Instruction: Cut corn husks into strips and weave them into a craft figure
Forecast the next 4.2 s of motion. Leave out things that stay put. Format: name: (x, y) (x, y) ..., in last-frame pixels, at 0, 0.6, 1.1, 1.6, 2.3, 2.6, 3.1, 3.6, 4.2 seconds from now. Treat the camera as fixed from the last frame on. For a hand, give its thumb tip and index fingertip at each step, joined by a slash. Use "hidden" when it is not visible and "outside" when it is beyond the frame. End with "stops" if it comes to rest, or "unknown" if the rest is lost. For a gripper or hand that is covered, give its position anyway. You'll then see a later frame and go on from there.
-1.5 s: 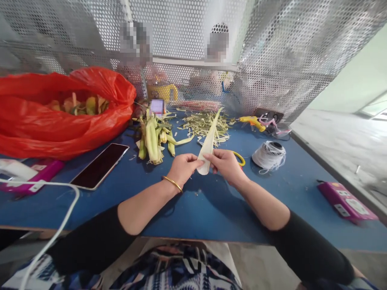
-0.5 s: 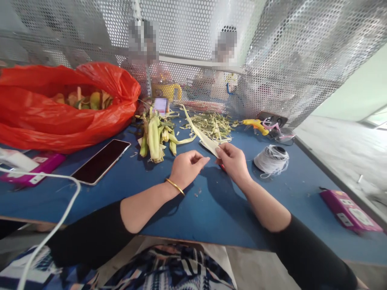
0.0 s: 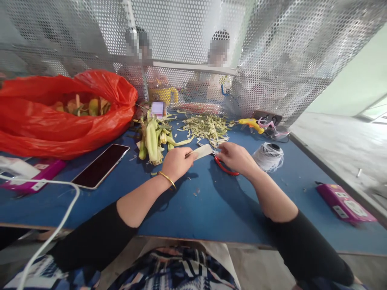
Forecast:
pale corn husk leaf: (201, 152) (186, 140) (186, 138) (187, 140) (180, 149) (190, 167) (202, 178) (203, 184) (200, 185)
red and yellow scissors: (224, 163) (219, 149) (215, 155) (215, 157) (217, 150) (218, 155) (222, 155) stops
left hand: (196, 154)/(192, 165) (185, 142)/(183, 151) (184, 141)/(183, 149) (186, 142)/(184, 150) (185, 143)/(185, 144) (197, 151)/(196, 151) (210, 159)/(204, 161) (204, 157)/(204, 160) (204, 157)/(205, 162)
right hand: (217, 154)/(216, 154) (213, 155)/(211, 147) (205, 158)/(207, 154) (204, 159)/(205, 156) (216, 153)/(217, 148) (218, 152)/(217, 153) (206, 154)/(210, 157) (201, 157)/(206, 159) (200, 158)/(206, 160)

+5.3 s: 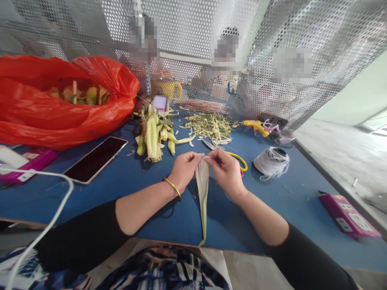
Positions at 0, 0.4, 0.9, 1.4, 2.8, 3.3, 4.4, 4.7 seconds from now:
pale corn husk leaf: (203, 187) (200, 183) (198, 183) (198, 177) (189, 163) (195, 174) (205, 195) (205, 195)
narrow corn husk strip: hidden hidden hidden hidden hidden (214, 188) (217, 199) (217, 199)
left hand: (208, 155)/(204, 164) (205, 154)/(203, 163) (201, 155)/(199, 164) (204, 156)/(200, 166) (192, 147)/(188, 155) (201, 155)/(197, 164) (205, 160)/(206, 166) (205, 160)/(206, 167)

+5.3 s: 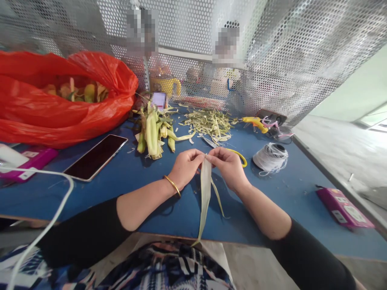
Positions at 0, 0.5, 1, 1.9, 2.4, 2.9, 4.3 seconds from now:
pale corn husk leaf: (206, 188) (208, 190) (205, 191) (206, 190) (204, 184) (201, 179) (204, 172)
right hand: (205, 156)/(209, 159) (204, 158)/(208, 160) (206, 160)/(208, 163) (202, 159)/(208, 165) (203, 158)/(209, 163) (200, 164)/(205, 163) (204, 159)/(209, 163)

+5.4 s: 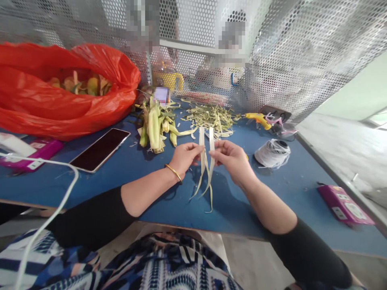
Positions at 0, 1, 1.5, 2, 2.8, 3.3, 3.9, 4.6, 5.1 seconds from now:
pale corn husk leaf: (204, 161) (211, 162) (180, 169) (188, 170) (184, 170) (196, 159) (196, 160) (199, 145) (192, 161)
narrow corn husk strip: (211, 189) (211, 189) (211, 189) (218, 174) hidden hidden hidden hidden hidden
left hand: (207, 146)/(202, 152) (210, 146)/(213, 149) (182, 143)/(180, 140) (198, 145)/(203, 148) (183, 136)/(182, 141) (193, 133)/(196, 146) (184, 128)/(190, 134) (148, 91)/(152, 97) (173, 98)/(175, 100)
right hand: (207, 152)/(212, 148) (205, 150)/(206, 156) (202, 198)/(206, 201) (208, 157)/(210, 161) (195, 170)/(202, 182) (194, 162)/(198, 174) (199, 163)/(205, 176) (209, 156)/(212, 170) (210, 170)/(207, 175)

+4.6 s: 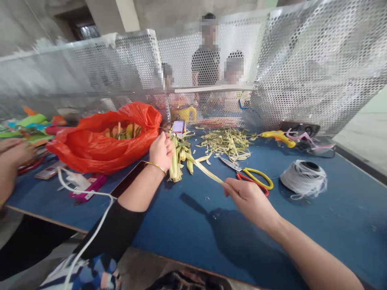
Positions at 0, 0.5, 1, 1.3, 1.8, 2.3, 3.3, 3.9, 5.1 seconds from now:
pale corn husk leaf: (212, 175) (209, 189) (209, 189) (209, 189) (229, 205) (229, 205) (229, 205) (229, 205) (217, 165)
thin corn husk tying strip: hidden hidden (194, 114) (195, 121) (224, 179) (221, 182) (228, 171) (220, 181) (229, 169)
left hand: (167, 132)/(170, 137) (188, 130)/(190, 131) (190, 129)/(189, 128) (199, 120)/(197, 122) (227, 179)/(224, 182) (222, 180)/(216, 187) (208, 170)/(202, 179) (219, 180)/(212, 189) (209, 178)/(204, 179)
right hand: (223, 185)/(229, 200) (228, 198)/(226, 204) (225, 196)/(224, 203) (226, 197)/(224, 201) (225, 175)/(220, 179) (222, 185)/(227, 197) (259, 168)/(263, 178) (224, 182)/(225, 189) (239, 172)/(233, 174)

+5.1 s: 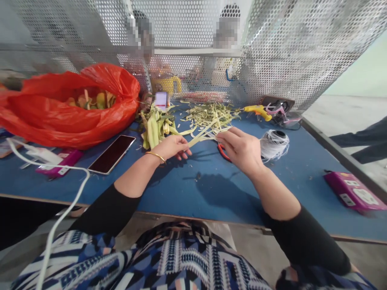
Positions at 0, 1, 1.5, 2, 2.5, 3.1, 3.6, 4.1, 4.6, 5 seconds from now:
pale corn husk leaf: (201, 136) (214, 139) (205, 125) (223, 138) (218, 143) (215, 139) (208, 145) (226, 134) (222, 136) (223, 132)
thin corn husk tying strip: (210, 138) (235, 132) (211, 136) hidden hidden hidden hidden hidden hidden hidden
left hand: (192, 148)/(188, 149) (204, 160)/(201, 160) (202, 149)/(199, 151) (209, 157)/(208, 159) (207, 154)/(204, 155) (198, 149)/(197, 149) (197, 139)/(198, 135) (219, 135)/(219, 145) (220, 140)/(216, 150) (215, 135)/(217, 143)
right hand: (219, 139)/(215, 142) (210, 150)/(208, 155) (214, 140)/(214, 147) (209, 141)/(213, 146) (233, 123)/(234, 134) (234, 123)/(237, 130) (227, 128)/(230, 136) (221, 132)/(224, 138) (219, 135)/(224, 141) (244, 122)/(245, 123)

